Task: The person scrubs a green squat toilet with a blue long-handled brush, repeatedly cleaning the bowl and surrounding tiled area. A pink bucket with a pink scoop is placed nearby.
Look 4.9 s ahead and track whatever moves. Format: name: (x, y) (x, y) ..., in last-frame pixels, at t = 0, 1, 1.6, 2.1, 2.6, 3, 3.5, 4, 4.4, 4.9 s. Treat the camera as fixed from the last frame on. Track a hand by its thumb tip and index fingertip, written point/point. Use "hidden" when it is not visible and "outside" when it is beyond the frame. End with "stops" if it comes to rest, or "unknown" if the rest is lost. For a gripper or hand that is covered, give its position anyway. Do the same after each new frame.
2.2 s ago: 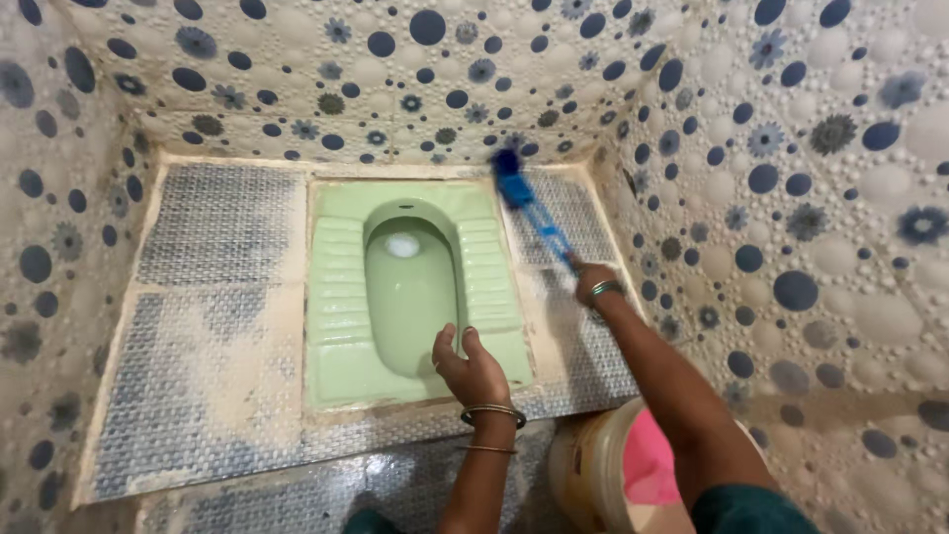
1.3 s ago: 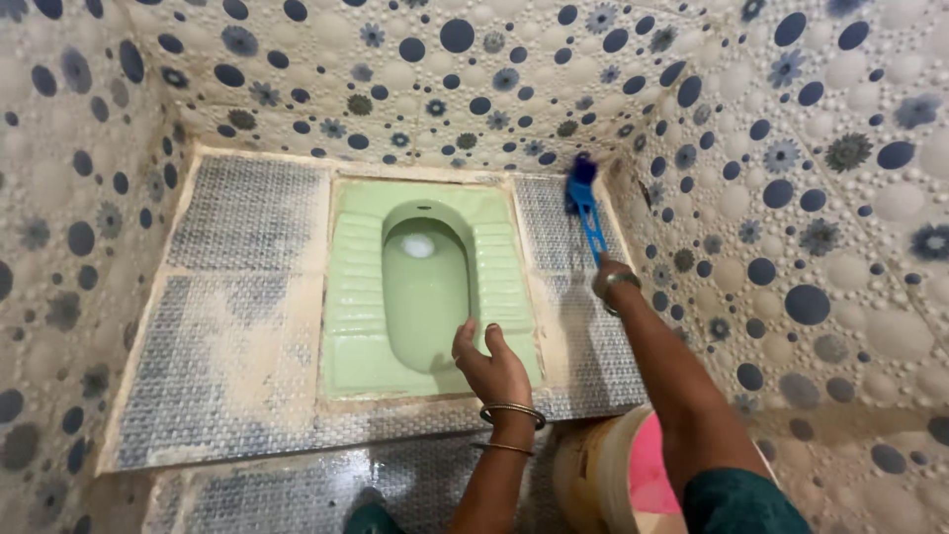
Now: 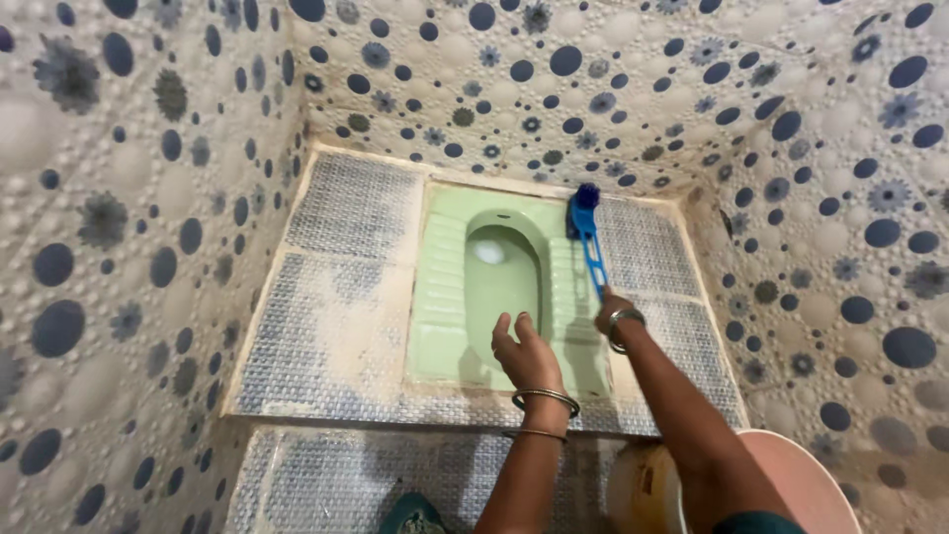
blue long-handled toilet brush: (590, 245) (443, 202) (358, 184) (365, 162) (400, 164) (332, 181) (306, 325) (301, 332) (347, 375) (426, 353)
left hand: (519, 314)/(503, 314) (464, 303)/(451, 306) (430, 296)/(410, 294) (442, 290)/(421, 284) (444, 290)/(425, 286) (395, 293)/(381, 288) (389, 295)/(378, 284) (425, 289)/(409, 278) (457, 309)/(438, 296) (523, 348)/(494, 355)
right hand: (599, 311)/(595, 281) (472, 284)/(461, 251) (431, 242)/(408, 214) (437, 200)/(416, 189) (469, 211)/(446, 191) (381, 255)/(370, 221) (417, 300)/(375, 291) (444, 331)/(402, 315) (482, 375)/(451, 350) (539, 437)/(530, 414)

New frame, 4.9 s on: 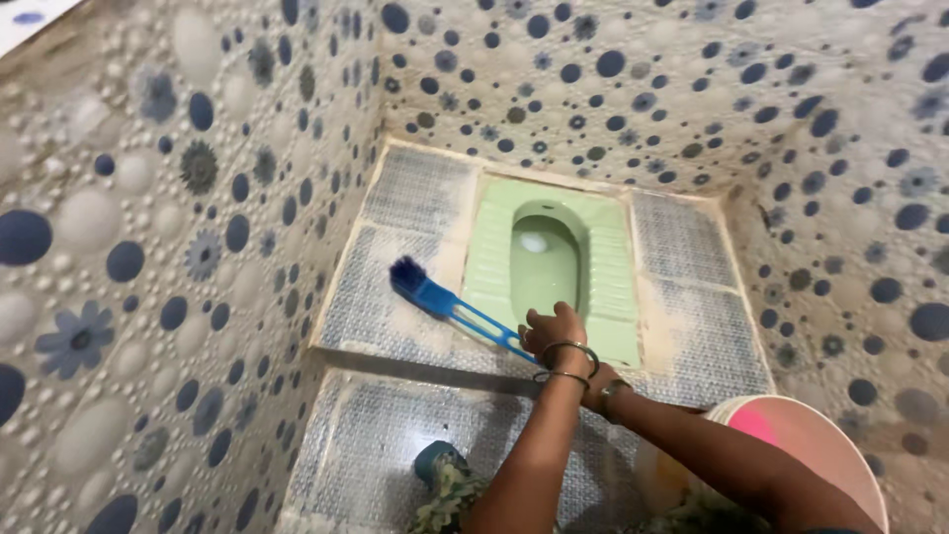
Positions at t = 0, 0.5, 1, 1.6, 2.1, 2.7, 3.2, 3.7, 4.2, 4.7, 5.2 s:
blue long-handled toilet brush: (472, 316) (511, 305) (593, 331) (636, 334) (669, 328) (694, 346) (650, 320) (602, 289) (585, 281) (625, 260) (643, 251)
left hand: (560, 306)/(534, 315) (600, 360)/(556, 353) (670, 392)/(660, 394) (664, 384)/(654, 391) (658, 358)/(650, 370) (650, 387)/(637, 381) (627, 384)/(612, 367) (624, 354)/(598, 335) (582, 333)/(564, 336) (603, 318)/(587, 294) (619, 321)/(605, 282)
right hand: (571, 396)/(563, 377) (551, 381)/(549, 362) (603, 404)/(606, 385) (610, 401)/(615, 394) (623, 392)/(630, 382) (666, 350)/(699, 339) (644, 358)/(669, 351) (620, 346)/(621, 341) (673, 338)/(676, 328) (651, 335)/(671, 316) (673, 323)/(701, 309)

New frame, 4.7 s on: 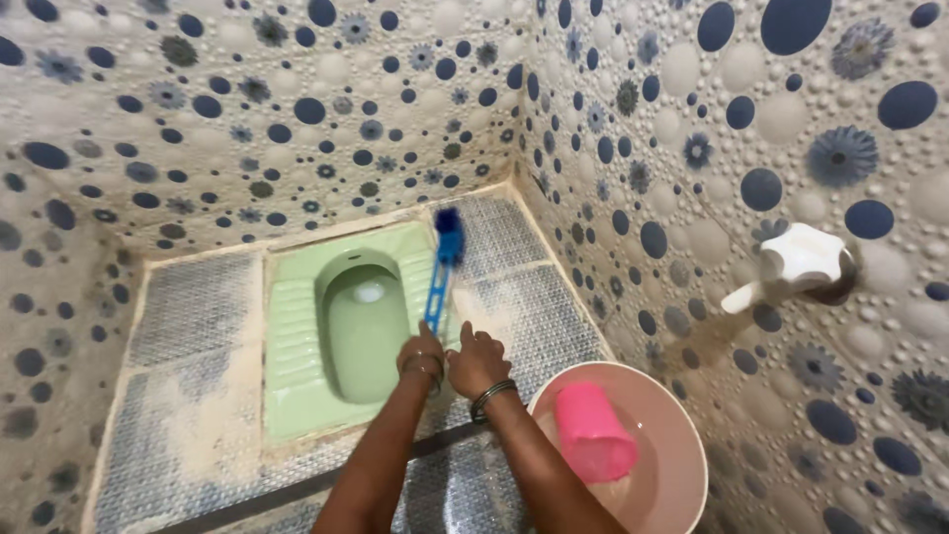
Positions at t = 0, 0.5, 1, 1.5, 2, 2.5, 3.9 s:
blue long-handled toilet brush: (440, 274) (457, 257) (453, 252) (460, 259) (431, 322) (425, 326) (424, 313)
left hand: (444, 340)/(423, 322) (463, 333)/(437, 301) (448, 317)/(429, 297) (446, 337)/(424, 310) (424, 409)/(406, 393) (435, 389)/(422, 385) (410, 367)/(404, 389)
right hand: (449, 354)/(468, 322) (469, 330)/(495, 301) (464, 328)/(493, 300) (440, 347)/(456, 329) (454, 334)/(470, 318) (462, 331)/(480, 313) (490, 302)/(513, 287)

